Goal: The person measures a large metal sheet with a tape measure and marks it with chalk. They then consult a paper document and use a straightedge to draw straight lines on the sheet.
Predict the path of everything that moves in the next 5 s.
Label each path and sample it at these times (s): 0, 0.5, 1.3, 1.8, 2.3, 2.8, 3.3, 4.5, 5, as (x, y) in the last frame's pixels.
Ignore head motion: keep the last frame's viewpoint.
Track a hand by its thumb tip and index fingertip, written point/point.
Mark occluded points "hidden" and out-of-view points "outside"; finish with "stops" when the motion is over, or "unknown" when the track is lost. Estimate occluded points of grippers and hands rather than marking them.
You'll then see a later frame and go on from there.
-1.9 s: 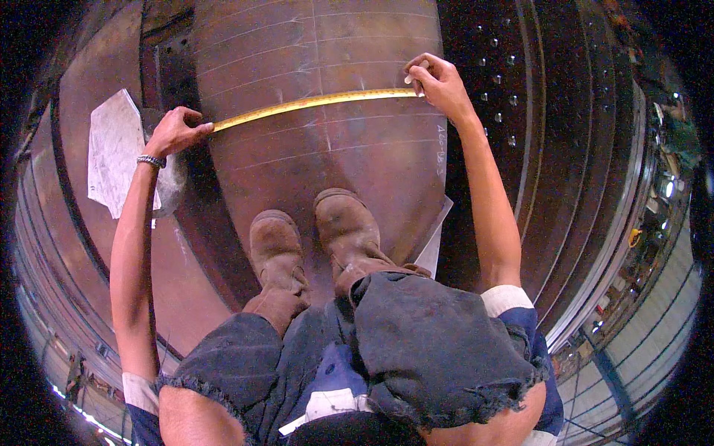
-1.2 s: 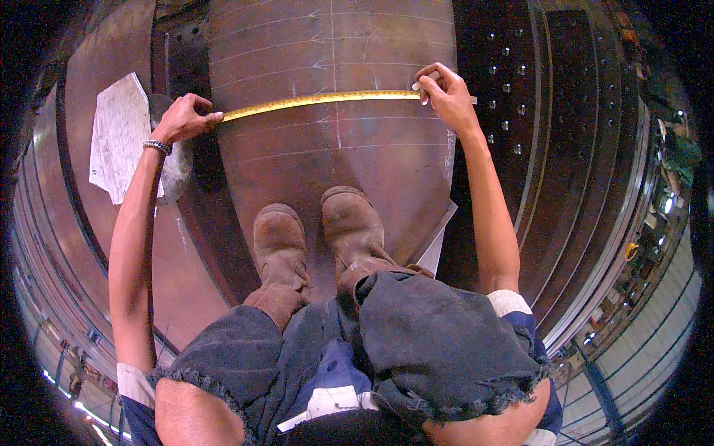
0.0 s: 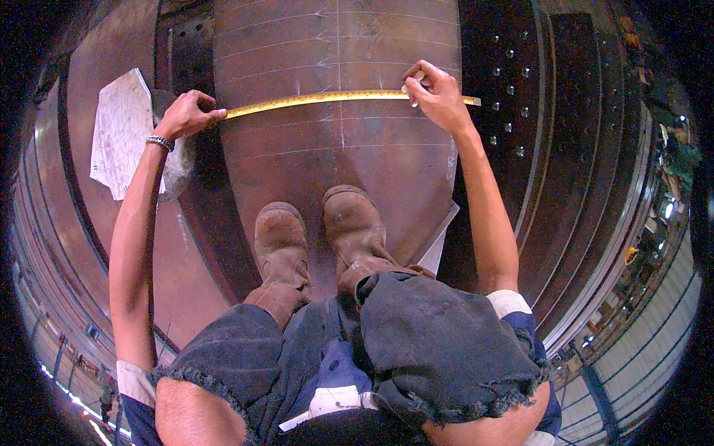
white chalk stick: (413, 83) (397, 84) (401, 84) (406, 83) (411, 82) (419, 79) (421, 79) (467, 63) (455, 58)
right hand: (407, 79)/(409, 80) (391, 83)/(391, 86) (395, 82)/(396, 83) (398, 81)/(400, 84) (405, 80)/(405, 81) (411, 76)/(412, 77) (414, 75)/(415, 76) (459, 58)/(459, 55) (451, 50)/(447, 50)

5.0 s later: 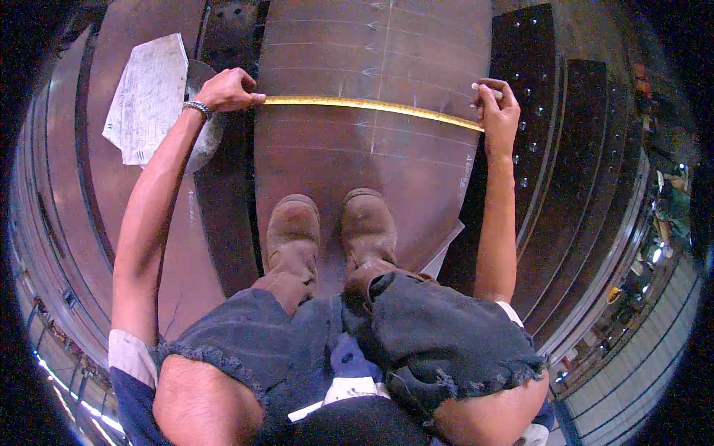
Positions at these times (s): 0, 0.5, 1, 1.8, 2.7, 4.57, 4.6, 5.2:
white chalk stick: (484, 90) (408, 68) (349, 84) (352, 85) (345, 85) (329, 83) stops
right hand: (482, 83)/(478, 82) (406, 63)/(405, 64) (341, 83)/(345, 81) (344, 84)/(351, 84) (338, 85)/(342, 84) (318, 84)/(327, 84) stops

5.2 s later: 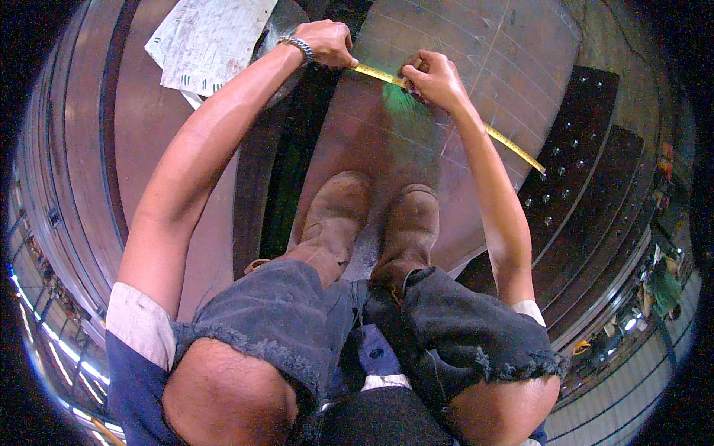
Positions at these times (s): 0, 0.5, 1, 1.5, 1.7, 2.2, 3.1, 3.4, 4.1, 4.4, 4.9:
white chalk stick: (412, 70) (430, 52) (413, 72) (412, 73) (442, 47) (502, 96) (525, 145) (540, 161) (534, 181) (542, 192) (529, 180)
left hand: (353, 67)/(338, 49) (355, 69)/(337, 51) (352, 64)/(337, 55) (354, 66)/(338, 48) (352, 64)/(337, 52) (355, 67)/(336, 52) (352, 64)/(328, 54) (341, 60)/(321, 53) (339, 59)/(321, 44) stops
right hand: (405, 67)/(410, 70) (420, 47)/(425, 47) (406, 68)/(408, 72) (404, 69)/(410, 73) (431, 43)/(440, 46) (502, 92)/(507, 92) (525, 138)/(524, 136) (536, 149)/(542, 154) (539, 164)/(532, 170) (540, 175)/(539, 179) (538, 163)/(529, 166)

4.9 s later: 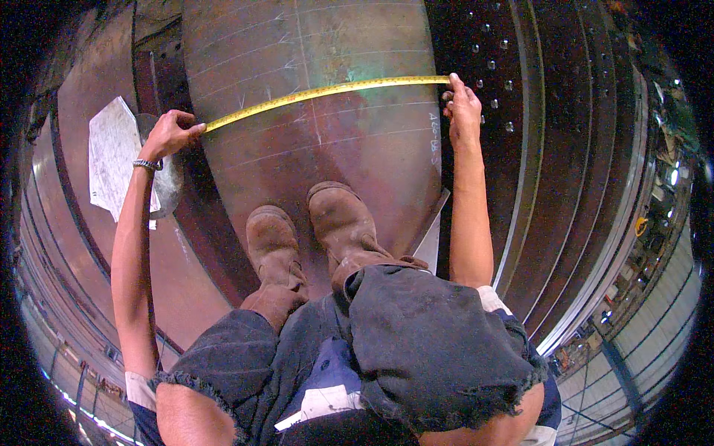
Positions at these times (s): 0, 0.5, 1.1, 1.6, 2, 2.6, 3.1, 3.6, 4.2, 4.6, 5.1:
white chalk stick: (455, 98) hidden hidden hidden hidden hidden (491, 90) (428, 54) (404, 66) stops
right hand: (451, 75)/(447, 84) (446, 75)/(442, 80) (449, 77)/(446, 82) (451, 76)/(448, 80) (450, 76)/(447, 81) (451, 76)/(446, 82) (494, 82)/(489, 83) (428, 47)/(419, 52) (397, 58)/(399, 63) stops

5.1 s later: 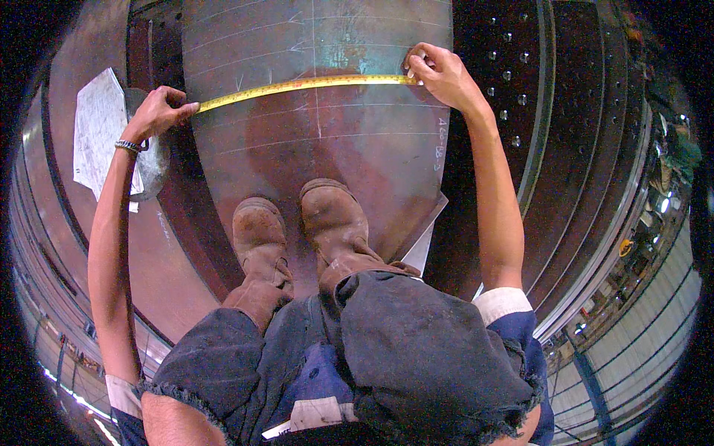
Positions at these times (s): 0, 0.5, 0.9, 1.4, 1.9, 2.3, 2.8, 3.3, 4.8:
white chalk stick: (417, 65) (419, 65) (418, 66) (418, 65) (419, 65) (417, 64) (417, 65) (420, 44) (420, 65)
right hand: (410, 57)/(409, 63) (410, 58)/(413, 63) (409, 59)/(414, 62) (409, 59)/(414, 61) (411, 60)/(413, 62) (409, 60)/(412, 62) (408, 60)/(414, 63) (419, 42)/(421, 42) (411, 61)/(411, 63)

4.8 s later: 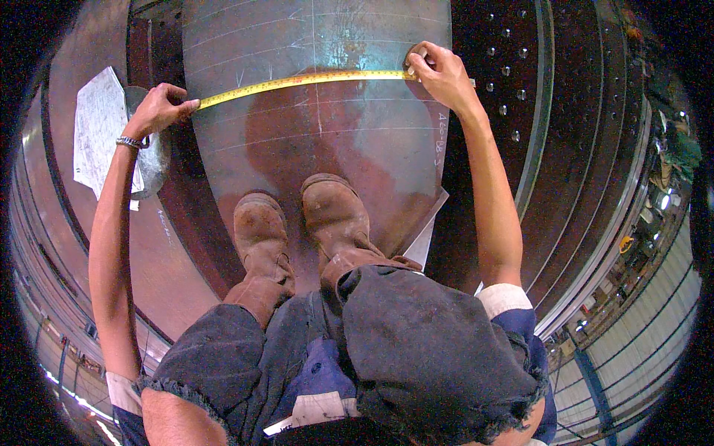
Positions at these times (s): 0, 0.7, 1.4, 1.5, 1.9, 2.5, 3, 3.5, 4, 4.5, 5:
white chalk stick: (418, 60) (454, 41) (498, 82) (490, 86) hidden hidden hidden (514, 108) (458, 64) (444, 61) (425, 65)
left hand: (198, 105)/(177, 95) (199, 104)/(179, 96) (198, 100)/(176, 110) (196, 100)/(174, 112) (197, 104)/(176, 112) (195, 101)/(177, 100) (195, 101)/(175, 110) (196, 104)/(179, 103) (197, 103)/(178, 104) (198, 105)/(178, 98) (198, 105)/(177, 97)
right hand: (410, 56)/(410, 59) (449, 36)/(454, 36) (492, 72)/(500, 75) (480, 69)/(493, 81) (447, 77)/(449, 86) (447, 76)/(453, 84) (446, 76)/(451, 85) (515, 101)/(509, 98) (457, 57)/(452, 62) (440, 53)/(437, 57) (421, 59)/(418, 61)

